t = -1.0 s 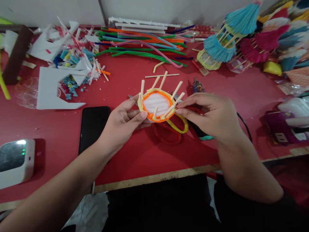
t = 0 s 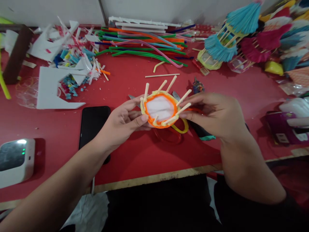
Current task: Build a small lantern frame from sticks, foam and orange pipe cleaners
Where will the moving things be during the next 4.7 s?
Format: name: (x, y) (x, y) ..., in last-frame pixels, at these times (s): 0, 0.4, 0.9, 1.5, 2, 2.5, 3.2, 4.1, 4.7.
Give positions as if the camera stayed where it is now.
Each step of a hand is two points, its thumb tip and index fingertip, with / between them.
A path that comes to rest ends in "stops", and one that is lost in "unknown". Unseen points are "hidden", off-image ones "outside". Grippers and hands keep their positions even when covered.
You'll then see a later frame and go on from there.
round foam lantern frame with sticks: (160, 108) (161, 108) (156, 102) (156, 97) (152, 94) (149, 95) (155, 100) (157, 97) (158, 97)
orange pipe cleaner: (175, 119) (175, 121) (169, 119) (166, 117) (161, 117) (161, 115) (168, 114) (168, 120) (166, 118)
left hand: (154, 118)/(150, 99) (152, 112)/(148, 97) (146, 114)/(145, 92) (158, 120)/(149, 97) (160, 119)/(153, 112) (155, 116)/(147, 110) (159, 121)/(153, 112) (158, 120)/(155, 115) (156, 112)/(151, 114)
right hand: (178, 116)/(178, 110) (175, 121)/(173, 118) (169, 119)/(161, 116) (167, 118)/(157, 115) (162, 120)/(148, 116) (167, 115)/(160, 117) (167, 115)/(159, 115) (164, 119)/(157, 117) (168, 116)/(160, 115)

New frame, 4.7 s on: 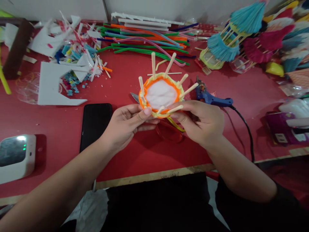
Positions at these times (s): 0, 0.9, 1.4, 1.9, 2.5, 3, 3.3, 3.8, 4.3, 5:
round foam lantern frame with sticks: (161, 94) (147, 87) (145, 84) (141, 81) stops
orange pipe cleaner: (169, 115) (161, 146) (168, 141) (177, 125) (150, 109) (149, 107) (149, 107) (151, 107) (169, 120) (174, 124)
blue hot glue gun: (208, 97) (208, 97) (206, 99) (214, 105) (181, 121) (183, 122) (186, 119) (188, 119) (193, 116) (200, 111)
left hand: (160, 109)/(154, 112) (145, 101)/(142, 106) (136, 101)/(138, 105) (134, 93)/(137, 98) (136, 90)/(136, 102) (135, 96)/(136, 101) (136, 92)/(136, 101) (136, 91)/(136, 100) (134, 95)/(136, 98) (135, 95)/(135, 100)
right hand: (171, 114)/(163, 112) (159, 133)/(150, 133) (212, 104)/(207, 91) (187, 117)/(190, 107) (177, 122)/(175, 117) (177, 122)/(176, 120) (180, 122)/(179, 119) (183, 121)/(182, 118) (186, 117)/(185, 118) (191, 115)/(194, 116)

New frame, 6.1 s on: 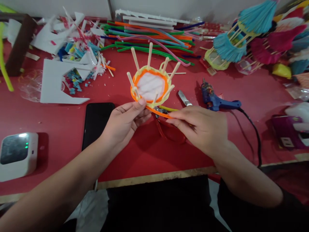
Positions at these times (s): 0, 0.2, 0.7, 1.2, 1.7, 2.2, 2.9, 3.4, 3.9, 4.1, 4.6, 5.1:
round foam lantern frame with sticks: (151, 85) (156, 89) (159, 93) (156, 90) (160, 92) (161, 95) (165, 99) (171, 88) (167, 92) (166, 92) (153, 84) (152, 83)
orange pipe cleaner: (167, 116) (171, 112) (176, 111) (172, 118) (176, 111) (180, 110) (176, 113) (174, 108) (165, 114) (165, 114) (164, 115) (171, 132)
left hand: (150, 99)/(146, 105) (155, 101)/(150, 107) (158, 105)/(153, 111) (154, 102)/(152, 108) (154, 103)/(152, 111) (160, 107)/(153, 114) (152, 104)/(155, 109) (165, 115)/(160, 101) (168, 116)/(157, 111) (168, 116)/(157, 110) (155, 104)/(147, 105) (153, 103)/(143, 107)
right hand: (169, 120)/(165, 120) (176, 115)/(171, 116) (178, 113)/(178, 117) (174, 121)/(173, 127) (179, 112)/(177, 116) (181, 110)/(178, 111) (177, 115)/(169, 112) (176, 111)/(169, 105) (168, 118)/(159, 115) (167, 118)/(158, 116) (166, 119)/(163, 119) (191, 107)/(185, 104)

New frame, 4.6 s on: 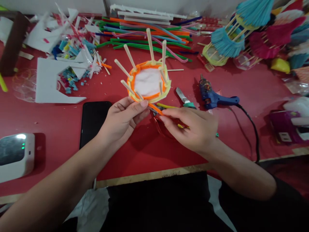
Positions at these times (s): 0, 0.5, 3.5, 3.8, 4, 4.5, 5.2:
round foam lantern frame with sticks: (149, 82) (147, 81) (144, 79) (143, 79) (142, 79) (143, 79) (140, 78)
orange pipe cleaner: (160, 113) (168, 129) (170, 123) (169, 122) (170, 123) (171, 125) (168, 120)
blue hot glue gun: (213, 97) (213, 97) hidden (200, 119) (204, 116) (212, 113) (210, 97)
left hand: (151, 102)/(143, 103) (149, 101)/(140, 105) (145, 100)/(141, 100) (145, 99)/(140, 99) (146, 99)/(139, 101) (146, 100)/(140, 99) (144, 99)/(136, 100)
right hand: (163, 117)/(160, 117) (188, 104)/(181, 102) unknown

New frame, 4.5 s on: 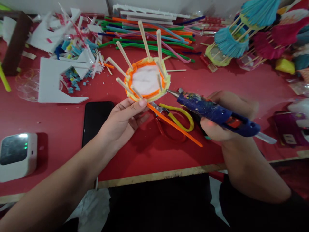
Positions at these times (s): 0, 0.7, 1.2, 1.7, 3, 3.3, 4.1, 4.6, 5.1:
round foam lantern frame with sticks: (147, 79) (143, 79) (149, 83) (154, 87) (156, 88) (159, 92) (164, 98) (162, 95) (161, 93)
orange pipe cleaner: (175, 126) (171, 121) (171, 111) (176, 108) (178, 110) (178, 109) (176, 113) (179, 117) (179, 118)
blue hot glue gun: (217, 114) (213, 97) (220, 97) stops
left hand: (149, 100)/(143, 100) (147, 99)/(139, 100) (154, 103)/(146, 101) (157, 108)/(149, 103) (158, 110)/(151, 104) (159, 112)/(155, 106) (156, 104)/(154, 107) (165, 115)/(161, 103) (165, 114)/(159, 104)
right hand: (202, 114)/(212, 119) (222, 97)/(222, 88) (176, 113)/(172, 115) (180, 108)/(177, 112) (180, 110)/(180, 115) (182, 108)/(180, 114) (174, 114)/(172, 107) (166, 117)/(164, 111) (167, 118)/(162, 110)

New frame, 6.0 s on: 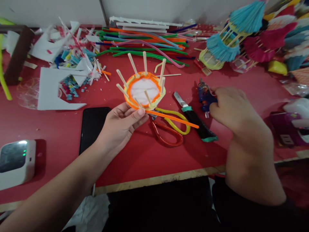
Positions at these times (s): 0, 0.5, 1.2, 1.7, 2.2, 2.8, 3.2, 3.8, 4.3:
orange pipe cleaner: (172, 119) (174, 119) (158, 114) (157, 114) (171, 119) (173, 121) (173, 120) (174, 119) (171, 119)
blue hot glue gun: (208, 99) (209, 102) (205, 122) (200, 121) (208, 120) (213, 117) (216, 113) (223, 87) (201, 95)
right hand: (211, 103)/(207, 95) (215, 107)/(211, 98) (190, 125)/(189, 120) (193, 123)/(193, 123) (196, 122)/(198, 122) (200, 119)/(207, 122) (201, 115)/(208, 120) (207, 103)/(210, 98) (202, 99)/(202, 91)

